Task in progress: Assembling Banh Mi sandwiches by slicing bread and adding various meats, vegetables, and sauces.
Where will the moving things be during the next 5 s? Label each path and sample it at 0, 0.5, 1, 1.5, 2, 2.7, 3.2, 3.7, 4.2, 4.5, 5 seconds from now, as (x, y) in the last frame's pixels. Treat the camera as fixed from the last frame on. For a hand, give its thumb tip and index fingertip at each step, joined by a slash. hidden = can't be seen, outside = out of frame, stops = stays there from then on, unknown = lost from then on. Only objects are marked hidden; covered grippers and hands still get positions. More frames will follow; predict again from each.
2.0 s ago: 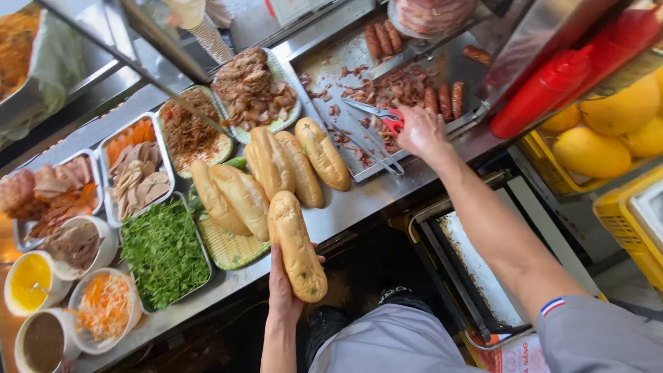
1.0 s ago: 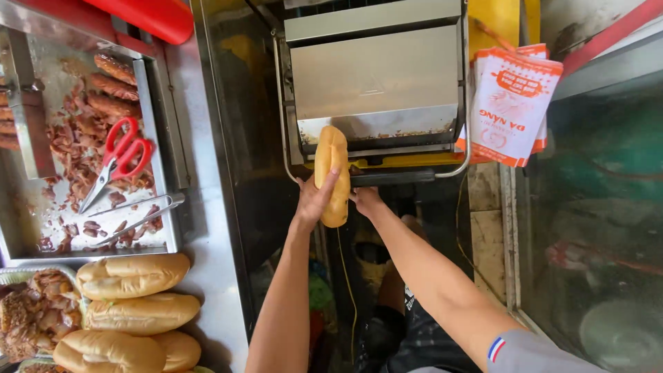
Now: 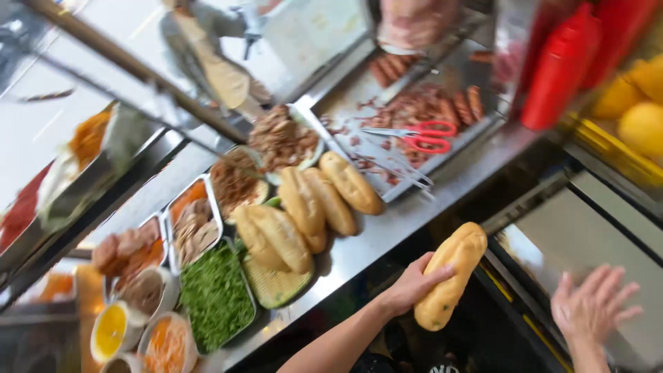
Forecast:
baguette with herb flecks: (451, 276) (274, 310) (205, 369) (186, 342) outside outside outside outside (174, 339) (186, 313) (186, 313)
golden baguette: (255, 238) (255, 238) (255, 238) (255, 238) (255, 238) (255, 238) (255, 238) (255, 238) (255, 238) (255, 238) (231, 272)
red-handled scissors: (414, 135) (414, 135) (400, 141) (340, 237) outside (262, 356) (248, 347) outside (253, 347) (311, 318) (318, 325)
left hand: (453, 267)/(453, 263) (258, 303)/(300, 294) (197, 359)/(237, 338) (187, 334)/(211, 306) outside/(153, 347) outside/(154, 360) outside outside (179, 330)/(175, 320) (234, 269)/(216, 265) (229, 275)/(218, 277)
right hand: (565, 276)/(607, 267) (465, 201)/(472, 182) (406, 147)/(407, 126) (261, 260)/(260, 252) outside (265, 372)/(264, 368) (253, 358)/(259, 364) outside (250, 360)/(258, 365) (307, 333)/(312, 335) (314, 338)/(319, 339)

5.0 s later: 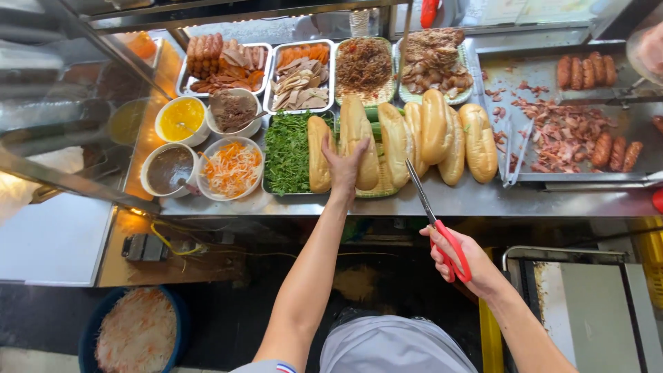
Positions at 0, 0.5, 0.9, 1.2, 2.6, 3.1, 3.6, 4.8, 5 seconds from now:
golden baguette: (358, 141) (287, 158) (307, 178) (297, 172) (291, 197) (312, 190) (304, 197) (130, 194) (131, 172)
red-handled scissors: (436, 226) (353, 252) (341, 234) (334, 237) (426, 233) hidden hidden hidden hidden
left hand: (363, 142)/(333, 137) (260, 155)/(279, 140) (283, 173)/(290, 162) (271, 175)/(281, 160) (269, 196)/(284, 188) (296, 202)/(312, 189) (314, 231)/(293, 205) (121, 227)/(96, 194) (135, 203)/(117, 179)
right hand: (434, 233)/(421, 236) (370, 251)/(356, 259) (355, 234)/(343, 245) (343, 245)/(337, 245) (418, 237)/(422, 216) unknown

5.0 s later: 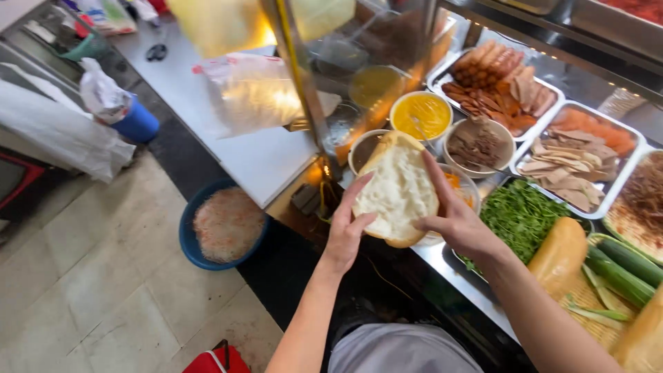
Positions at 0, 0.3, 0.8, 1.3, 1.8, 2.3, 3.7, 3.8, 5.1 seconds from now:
golden baguette: (396, 189) (392, 173) (352, 150) (359, 144) (362, 148) (375, 120) (384, 136) (388, 136) (423, 139)
metal butter spoon: hidden (428, 122) (417, 123) (410, 111) (417, 126) (399, 157) (421, 101) stops
metal pâté spoon: (496, 171) (496, 171) (496, 171) (496, 171) (496, 171) (496, 171) (473, 167) (471, 167) (488, 164)
left hand: (373, 215)/(371, 178) (395, 214)/(366, 170) (365, 188)/(331, 143) (370, 185)/(337, 137) (373, 189)/(341, 138) (385, 169)/(356, 108) (388, 180)/(363, 126) (392, 180)/(368, 124) (420, 184)/(406, 123)
right hand: (418, 227)/(424, 151) (407, 207)/(422, 140) (416, 144)/(421, 127) (422, 113)/(423, 111) (446, 122)/(437, 126) (432, 181)/(422, 172) (480, 167)/(484, 158) (478, 165)/(479, 161) (521, 161)/(509, 160)

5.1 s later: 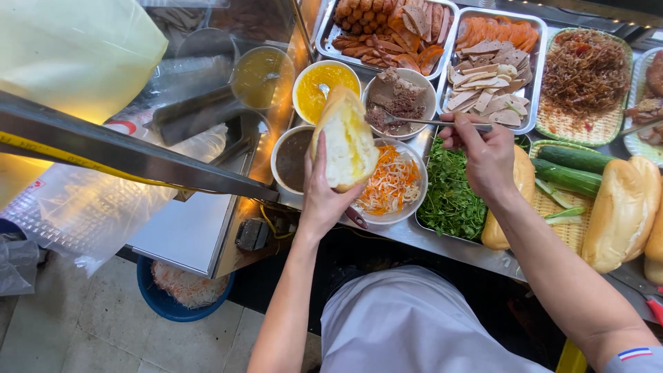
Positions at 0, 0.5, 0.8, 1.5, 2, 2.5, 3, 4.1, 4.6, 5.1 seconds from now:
golden baguette: (345, 139) (328, 114) (333, 125) (332, 148) (329, 153) (337, 133) (348, 114) (633, 260) outside outside
metal pâté spoon: (420, 121) (393, 177) (405, 115) (414, 102) (389, 127) (399, 133) (398, 151) (439, 124) stops
left hand: (364, 187)/(318, 129) (357, 178)/(294, 114) (355, 192)/(299, 125) (350, 209)/(301, 147) (352, 205)/(300, 148) (361, 181)/(307, 127) (373, 174)/(319, 126) (628, 327)/(628, 238) outside outside
right hand: (455, 120)/(441, 120) (428, 197)/(419, 188) (444, 124)/(431, 122) (443, 104)/(435, 104) (390, 142)/(389, 138) (439, 140)/(427, 136) (451, 149)/(439, 145) outside outside outside

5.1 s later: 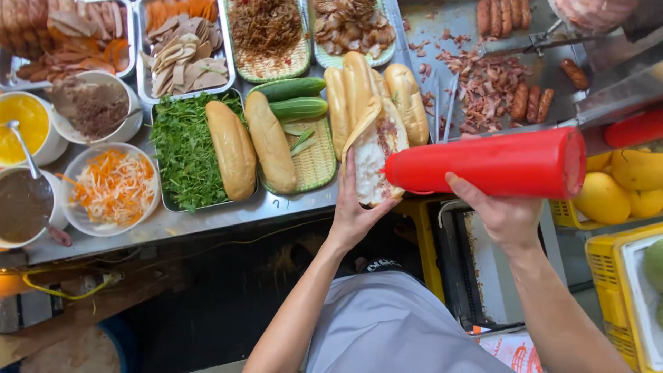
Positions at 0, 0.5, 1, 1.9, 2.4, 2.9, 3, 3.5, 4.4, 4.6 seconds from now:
baguette with herb flecks: (231, 149) (231, 149) (231, 149) (226, 132) (217, 135) (243, 125) (229, 131) (189, 157) (29, 188) outside
golden baguette: (376, 151) (353, 150) (348, 165) (296, 71) stops
red squeeze bottle: (485, 166) (440, 173) (461, 134) hidden hidden hidden hidden hidden hidden hidden
left hand: (395, 199)/(348, 145) (369, 203)/(314, 152) (362, 220)/(304, 160) (241, 127)/(220, 118) (222, 149)/(193, 138) (252, 160)/(201, 129) (243, 168)/(198, 130) (179, 187)/(155, 153) (57, 218)/outside outside
right hand: (454, 181)/(488, 141) (423, 177)/(455, 137) (500, 122)/(477, 116) unknown

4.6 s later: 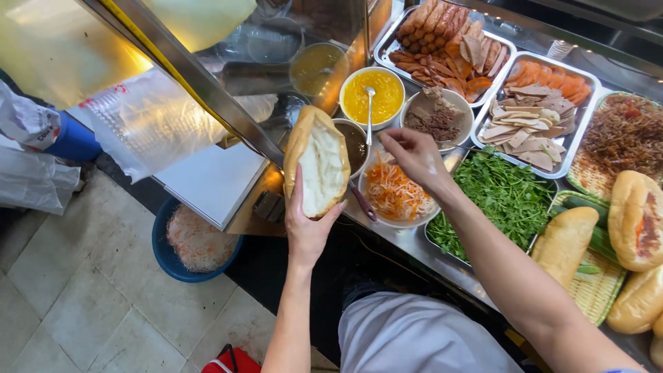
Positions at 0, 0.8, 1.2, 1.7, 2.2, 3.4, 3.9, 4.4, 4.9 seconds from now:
baguette with herb flecks: (316, 163) (294, 133) (297, 133) (324, 115) (331, 110) (348, 115) (351, 115) (358, 117) (383, 98)
metal butter spoon: (370, 114) (364, 95) (369, 111) (365, 117) (374, 95) (378, 84) (378, 84) (378, 84) hidden
metal pâté spoon: (461, 146) (461, 146) (461, 146) hidden hidden (429, 142) (428, 147) (442, 151) (413, 144)
left hand: (346, 204)/(300, 162) (322, 179)/(288, 139) (324, 178)/(290, 138) (349, 166)/(316, 114) (352, 172)/(319, 116) (361, 168)/(330, 120) (364, 168)/(334, 121) (369, 169)/(341, 121) (396, 155)/(362, 97)
right hand: (379, 145)/(377, 136) (368, 96)/(369, 91) (382, 104)/(377, 108) (385, 136)/(378, 128) (396, 115)/(389, 107) (428, 145)/(430, 139) (429, 155)/(427, 146) (464, 149)/(454, 148) (430, 171)/(425, 157)

